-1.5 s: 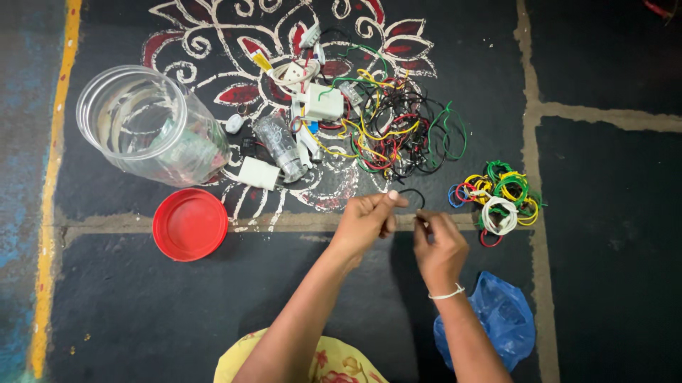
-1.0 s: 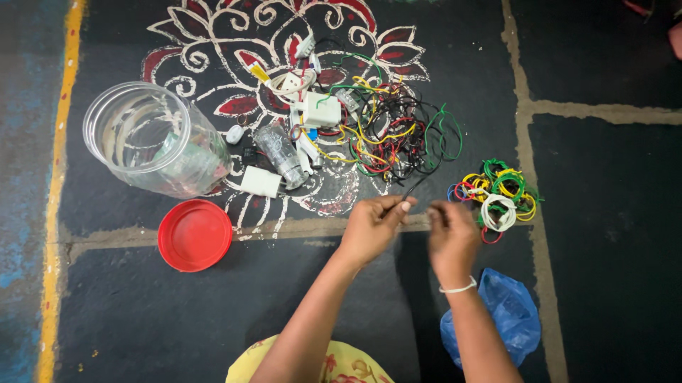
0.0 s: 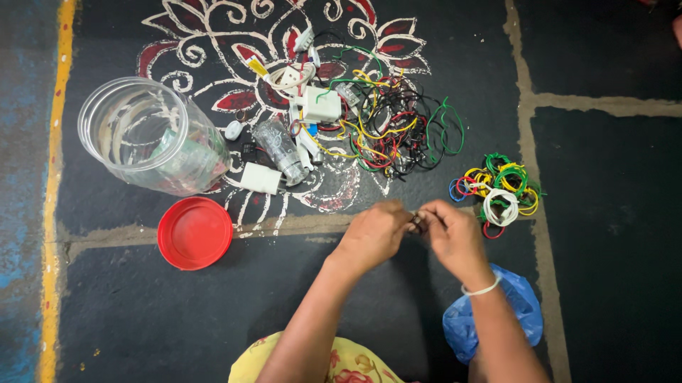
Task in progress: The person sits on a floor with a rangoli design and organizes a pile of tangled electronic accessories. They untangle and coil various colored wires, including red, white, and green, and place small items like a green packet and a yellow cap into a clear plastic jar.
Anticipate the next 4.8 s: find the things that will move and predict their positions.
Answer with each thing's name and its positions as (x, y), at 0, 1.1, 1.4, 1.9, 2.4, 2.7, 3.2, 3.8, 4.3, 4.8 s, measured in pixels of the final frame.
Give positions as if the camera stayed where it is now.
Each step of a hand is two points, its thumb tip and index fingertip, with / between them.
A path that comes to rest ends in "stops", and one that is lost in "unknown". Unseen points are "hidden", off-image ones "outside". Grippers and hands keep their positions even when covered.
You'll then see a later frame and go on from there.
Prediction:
short black wire: (417, 221) (424, 226) (426, 224) (447, 240) (425, 213) (433, 219) (422, 208) (420, 219) (423, 220) (432, 224)
left hand: (404, 226)/(408, 221) (420, 217)/(418, 216) (424, 210)/(425, 224) (441, 231)/(439, 241) (414, 201)/(407, 212) (429, 217)/(422, 221) (412, 204)/(404, 214) (414, 211)/(410, 214) (417, 203)/(421, 210) (420, 213)/(438, 235)
right hand: (424, 214)/(419, 215) (451, 216)/(441, 214) (440, 227)/(436, 223) (445, 220)/(452, 222) (440, 217)/(430, 200) (442, 203)/(435, 212) (426, 212)/(430, 196) (425, 221)/(417, 221) (434, 209)/(427, 216) (450, 210)/(438, 221)

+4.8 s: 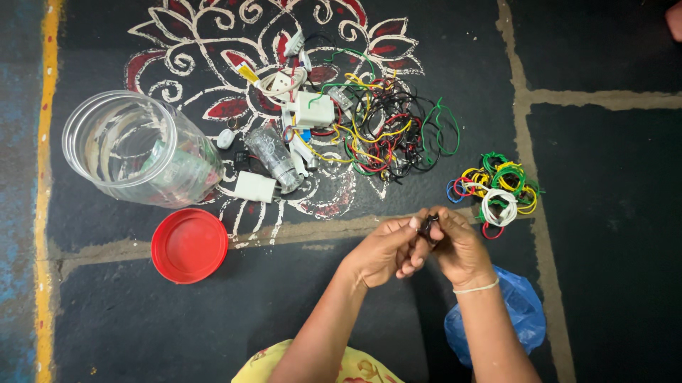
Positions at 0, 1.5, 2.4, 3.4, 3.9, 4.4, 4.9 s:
short black wire: (427, 227) (411, 227) (499, 207) hidden hidden hidden hidden
yellow wire: (337, 159) (337, 159) (337, 159) (331, 175) (343, 179) (340, 186) (340, 180)
left hand: (415, 217)/(433, 238) (410, 221)/(403, 221) (389, 193)/(394, 194) (298, 179)/(296, 173) (322, 180)/(321, 171) (322, 180)/(315, 171) (319, 181)/(313, 172)
right hand: (446, 211)/(434, 222) (419, 224)/(421, 228) (496, 199)/(496, 206) (341, 187)/(342, 175) (358, 197)/(354, 191) (361, 203)/(362, 187) (366, 199)/(366, 192)

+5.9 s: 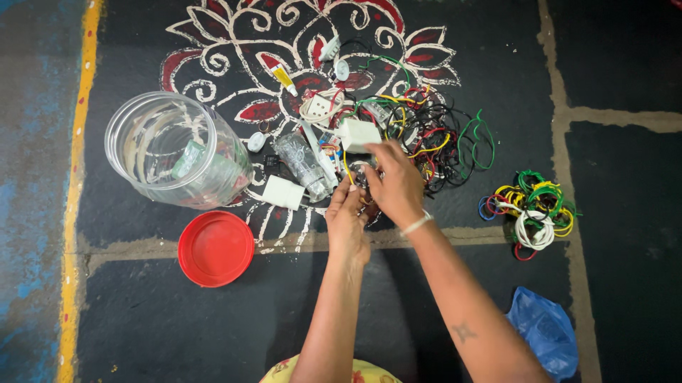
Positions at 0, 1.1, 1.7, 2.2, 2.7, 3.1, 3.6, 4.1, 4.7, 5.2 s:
red wire: (335, 106) (335, 106) (335, 106) (349, 106) (369, 120) (394, 120) (384, 161) (378, 199) (200, 200) (390, 218)
yellow wire: (351, 177) (381, 189) (376, 182) (389, 206) stops
white charger with cable: (360, 135) (399, 109) (391, 117) (396, 105) (396, 105) (396, 105) (389, 123) (381, 143) (405, 128) (403, 153)
left hand: (355, 188)/(355, 174) (359, 194)/(372, 200) (378, 195)/(353, 176) (376, 190)/(363, 178) (374, 190)/(364, 178) (374, 190)/(365, 179) (356, 185)/(347, 165) (350, 179)/(360, 174) (180, 223)/(187, 213) (354, 214)/(362, 224)
right hand: (367, 171)/(369, 150) (385, 123)/(412, 98) (383, 121)/(402, 101) (367, 115)/(367, 118) (383, 120)/(386, 116) (413, 103)/(419, 100) (386, 162)/(395, 157) (387, 165)/(374, 152) (384, 149)/(386, 149) (432, 186)/(417, 177)

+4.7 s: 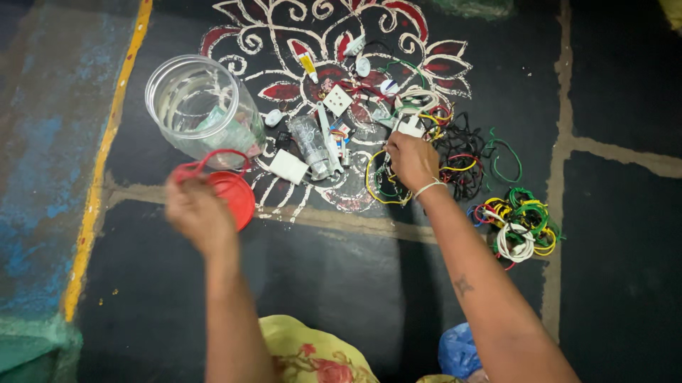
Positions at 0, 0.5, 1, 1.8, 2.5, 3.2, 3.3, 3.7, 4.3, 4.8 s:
red wire: (213, 160) (379, 202) (414, 206) (432, 201) (446, 189) (402, 186) (397, 216) (409, 236) stops
white charger with cable: (410, 130) (400, 145) stops
left hand: (192, 176)/(200, 169) (348, 196)/(354, 208) (387, 206)/(397, 202) (401, 214)/(413, 208) (404, 234)/(396, 225) (362, 187)/(376, 189) (381, 197)/(391, 201) (403, 224)/(407, 236) (400, 221)/(406, 235) (412, 230)/(419, 240)
right hand: (388, 146)/(391, 147) (423, 181)/(411, 171) (412, 230)/(414, 222) (464, 211)/(455, 209) (498, 208)/(492, 202) (439, 239)/(432, 227) (410, 248)/(409, 245) (428, 216)/(421, 221) (421, 229)/(414, 227) (412, 236)/(420, 223)

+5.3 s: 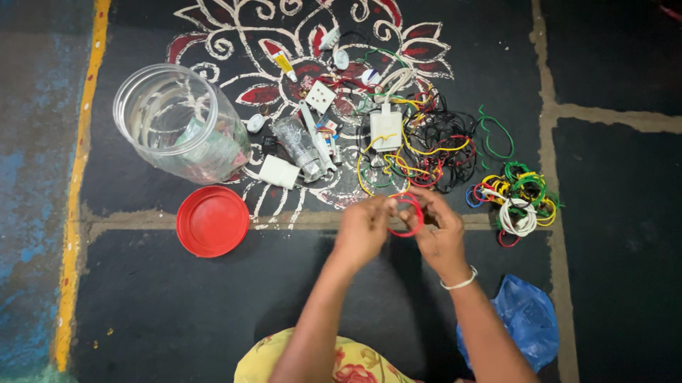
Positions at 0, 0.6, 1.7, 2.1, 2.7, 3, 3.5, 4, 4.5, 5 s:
red wire: (405, 215) (398, 227) (385, 201) (385, 202) (392, 209) (395, 215) (401, 212) (402, 201) (397, 197) (385, 189)
left hand: (394, 202)/(397, 206) (394, 223)/(404, 222) (373, 195)/(370, 208) (374, 195)/(371, 209) (379, 193)/(377, 199) (381, 193)/(381, 200) (384, 194)/(380, 206) (392, 202)/(390, 207) (393, 202)/(391, 204) (379, 195)/(379, 199)
right hand: (406, 215)/(411, 195) (414, 228)/(407, 213) (393, 203)/(402, 182) (394, 201)/(399, 183) (394, 205)/(390, 210) (405, 223)/(398, 222) (400, 218)/(400, 195) (419, 187)/(411, 194) (407, 182)/(403, 186) (381, 193)/(385, 175)

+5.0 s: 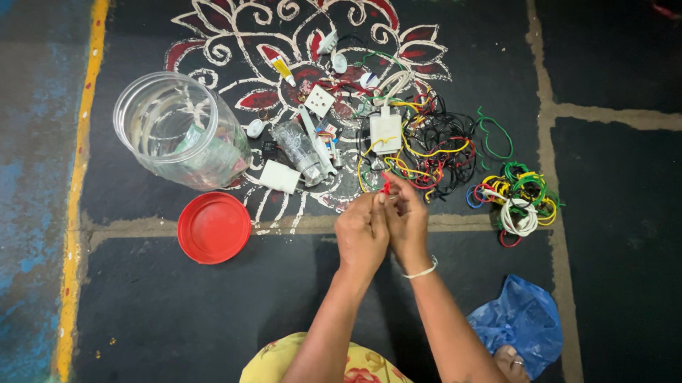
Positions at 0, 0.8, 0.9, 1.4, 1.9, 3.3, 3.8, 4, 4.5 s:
red wire: (387, 190) (390, 204) (393, 207) (414, 214) (394, 209) (407, 205) (406, 208) (403, 209) (409, 218)
left hand: (381, 197)/(381, 201) (371, 189)/(374, 193) (374, 188)/(383, 192) (390, 218)/(404, 225) (387, 208)/(378, 215) (398, 211)/(388, 218) (395, 210)/(379, 222) (395, 212)/(379, 225) (400, 216)/(390, 218)
right hand: (383, 195)/(386, 177) (409, 210)/(403, 230) (418, 206)/(415, 226) (447, 204)/(438, 228) (407, 225)/(403, 242) (427, 208)/(419, 192) (420, 214)/(420, 197) (416, 215)/(420, 199) (424, 209)/(419, 220)

